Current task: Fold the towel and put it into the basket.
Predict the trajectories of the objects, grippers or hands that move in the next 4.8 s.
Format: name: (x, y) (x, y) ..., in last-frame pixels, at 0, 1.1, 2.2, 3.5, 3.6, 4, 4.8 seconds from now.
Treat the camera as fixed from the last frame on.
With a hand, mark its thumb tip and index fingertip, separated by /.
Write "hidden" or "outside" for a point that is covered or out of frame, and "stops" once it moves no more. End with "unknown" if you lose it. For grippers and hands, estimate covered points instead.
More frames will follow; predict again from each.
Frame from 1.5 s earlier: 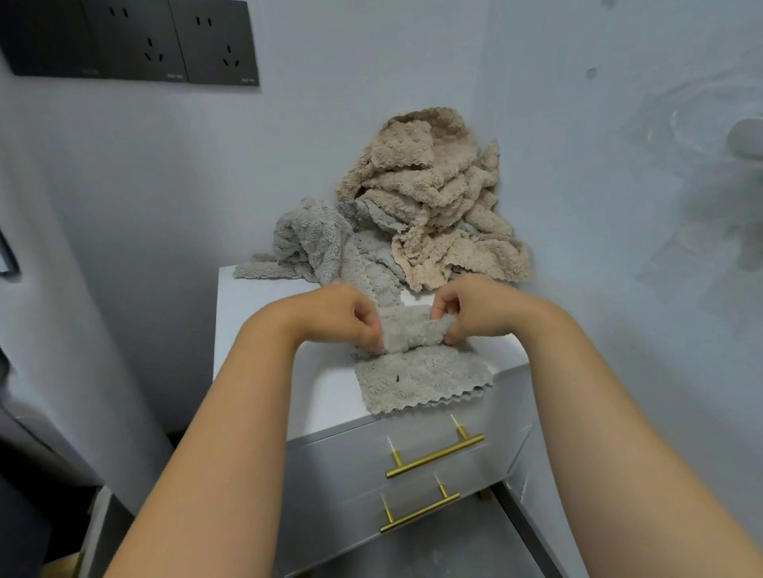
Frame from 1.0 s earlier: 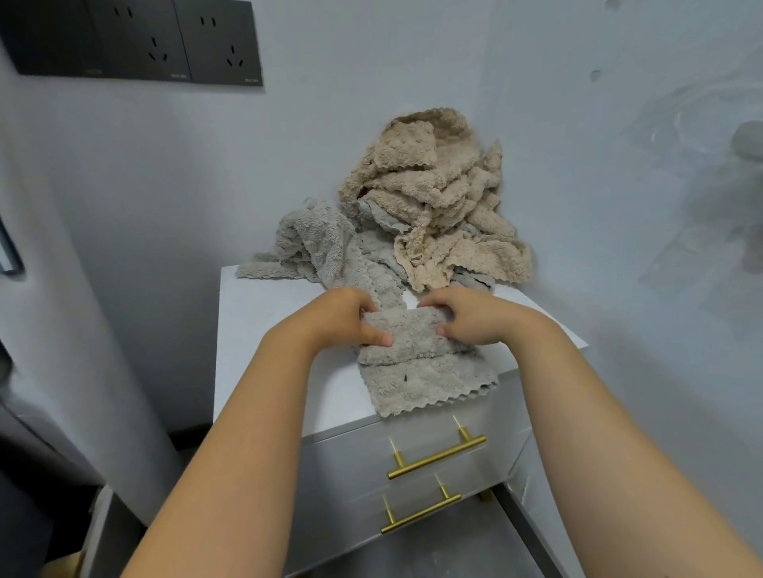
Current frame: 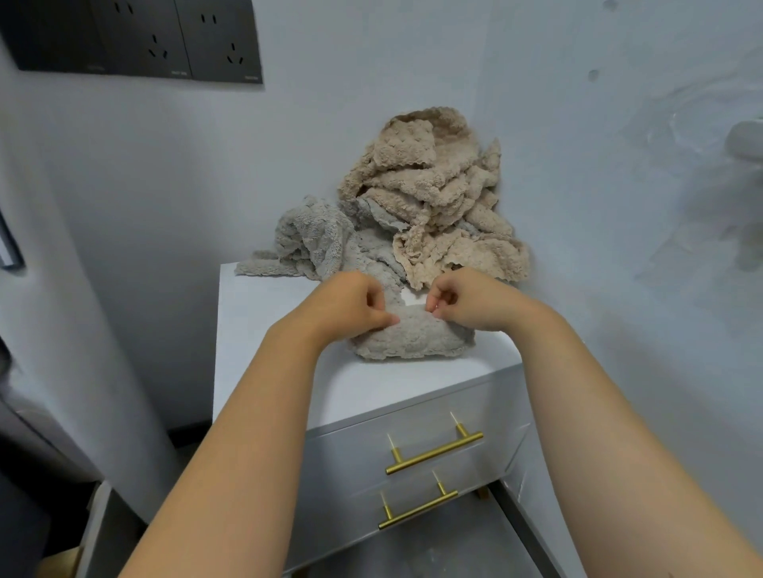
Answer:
grey textured towel: (412, 334) (413, 324) (669, 524) outside outside outside outside
left hand: (399, 318)/(383, 315) (392, 350)/(388, 321) (630, 519)/(638, 509) outside outside outside outside
right hand: (433, 308)/(426, 310) (435, 346)/(434, 329) (703, 546)/(706, 532) outside outside outside outside

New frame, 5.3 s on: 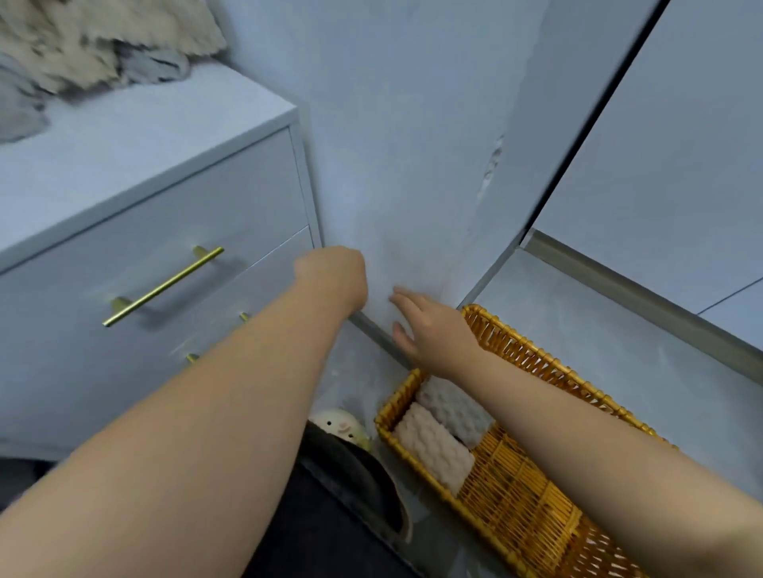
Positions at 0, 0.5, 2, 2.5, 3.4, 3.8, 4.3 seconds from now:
left hand: (344, 280)/(342, 277) (94, 85)/(100, 48) outside outside outside unknown
right hand: (393, 322)/(394, 304) (204, 110)/(208, 71) outside outside outside outside (146, 33)/(143, 34)

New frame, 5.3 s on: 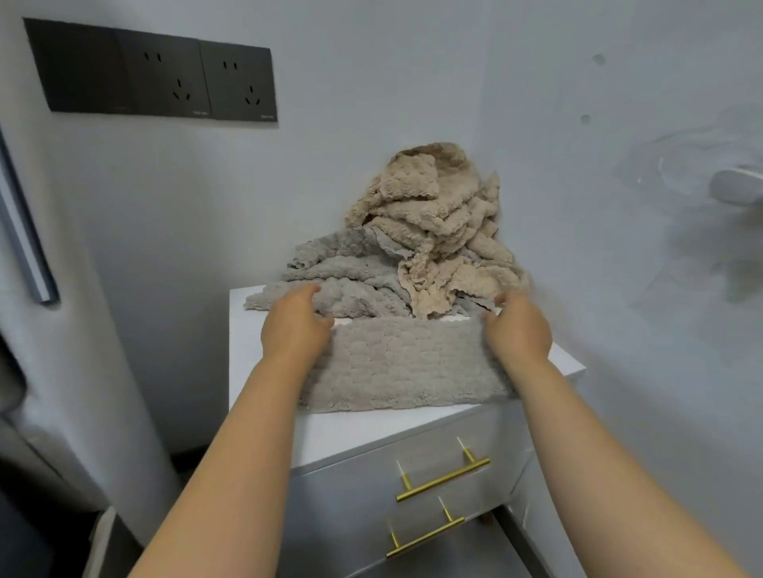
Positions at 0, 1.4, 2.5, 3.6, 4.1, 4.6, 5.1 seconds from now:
grey textured towel: (405, 362) (417, 385) (435, 418) (422, 392) (422, 406) (421, 409) (406, 363)
left hand: (330, 315)/(319, 288) (399, 375)/(372, 346) (399, 345)/(371, 349) (387, 333)/(382, 312) (387, 338)/(354, 363) (382, 368)/(365, 343) (357, 322)/(359, 302)
right hand: (490, 308)/(497, 302) (503, 385)/(517, 386) (429, 326)/(460, 324) (445, 316)/(439, 308) (440, 337)/(461, 361) (436, 361)/(438, 329) (445, 323)/(432, 305)

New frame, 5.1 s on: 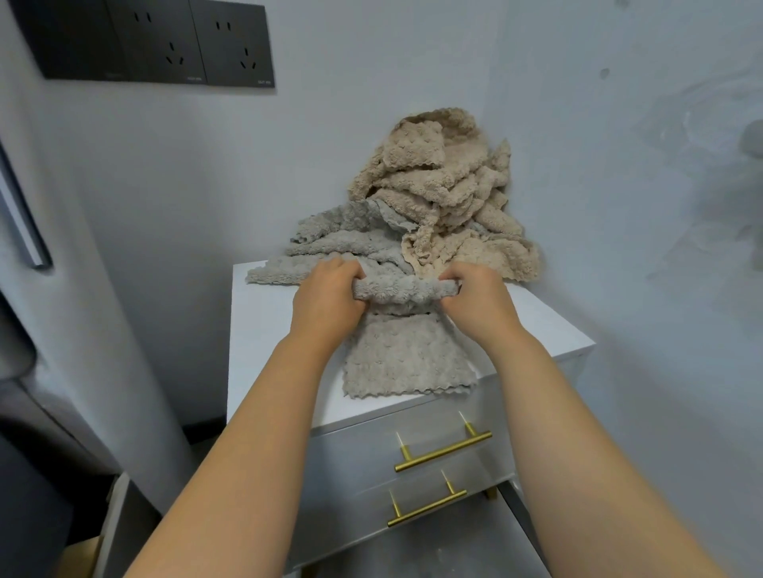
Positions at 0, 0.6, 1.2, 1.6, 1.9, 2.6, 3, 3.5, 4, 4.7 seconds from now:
grey textured towel: (407, 336) (406, 348) (404, 345) (410, 321) (411, 338) (413, 325) (415, 318) (420, 320) (546, 356) outside
left hand: (357, 295)/(360, 275) (337, 310)/(361, 318) (380, 330)/(371, 294) (378, 333)/(378, 302) (393, 317)/(380, 331) (402, 337)/(378, 307) (390, 339)/(391, 309) (396, 321)/(396, 314) (504, 350)/(507, 343) outside
right hand: (448, 296)/(435, 278) (449, 320)/(441, 324) (432, 323)/(418, 299) (454, 315)/(438, 293) (430, 320)/(445, 325) (441, 321)/(432, 291) (429, 345)/(426, 310) (433, 334)/(434, 323) (564, 359)/(554, 342) outside

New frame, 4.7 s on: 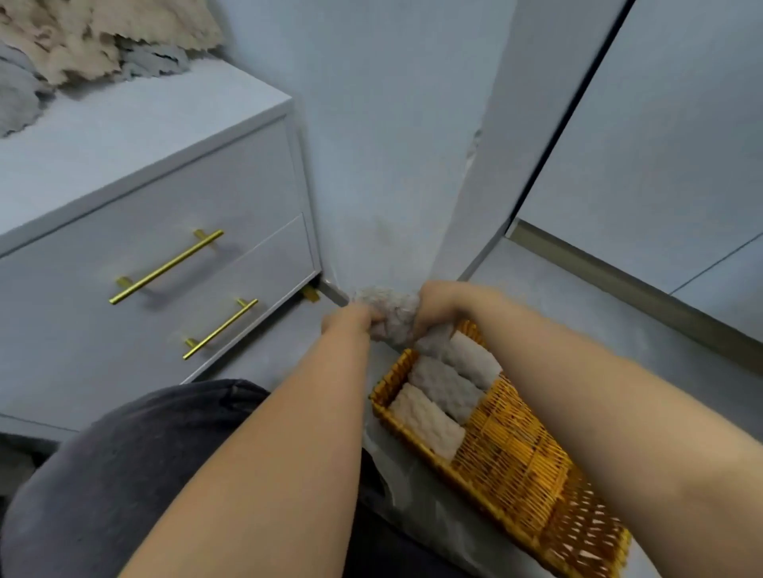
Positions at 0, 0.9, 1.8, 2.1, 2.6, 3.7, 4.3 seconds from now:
grey textured towel: (396, 318) (476, 381) (491, 482) (490, 482) (495, 485) hidden hidden
grey textured towel: (17, 101) (17, 101) (17, 101) (17, 101) (17, 101) (17, 101) outside
left hand: (383, 314)/(370, 314) (458, 369)/(438, 363) (439, 403)/(431, 405) (437, 401)/(428, 405) (419, 370)/(404, 371) (24, 129)/(29, 91) outside/(8, 116)
right hand: (403, 341)/(418, 319) (467, 388)/(459, 378) (487, 482)/(491, 475) (478, 483)/(485, 467) (452, 383)/(449, 381) (126, 86)/(119, 50) (79, 107)/(67, 70)

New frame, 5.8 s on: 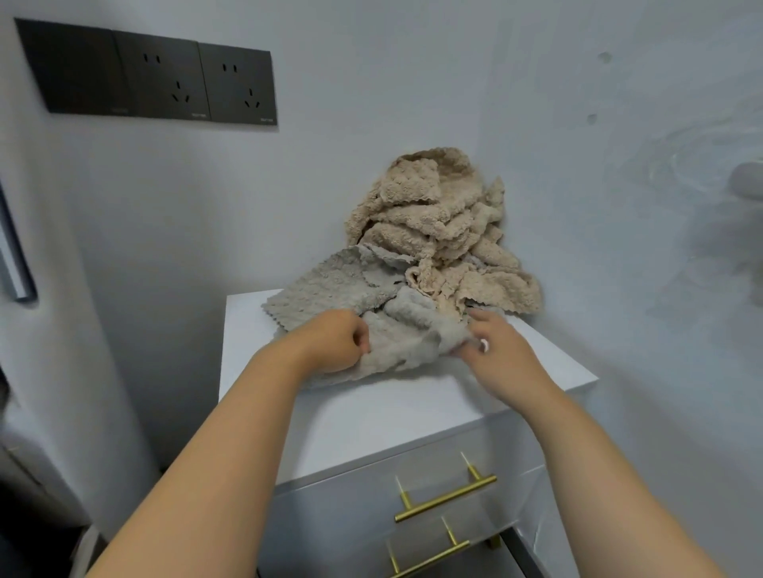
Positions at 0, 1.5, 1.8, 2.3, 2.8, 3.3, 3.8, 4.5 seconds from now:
grey textured towel: (387, 334) (486, 322) (483, 323) (457, 394) (432, 395) (417, 371) (429, 380) (436, 397)
left hand: (353, 343)/(362, 355) (461, 327)/(467, 311) (395, 292)/(424, 281) (395, 273)/(394, 284) (337, 310)/(329, 319) (316, 285)/(322, 287) (340, 308)/(345, 322) (361, 377)/(359, 391)
right hand: (455, 341)/(444, 353) (525, 234)/(508, 249) (569, 222)/(571, 257) (558, 249)/(545, 256) (517, 297)/(541, 309) (500, 290)/(499, 316) (541, 325)/(535, 335) (550, 367)/(539, 364)

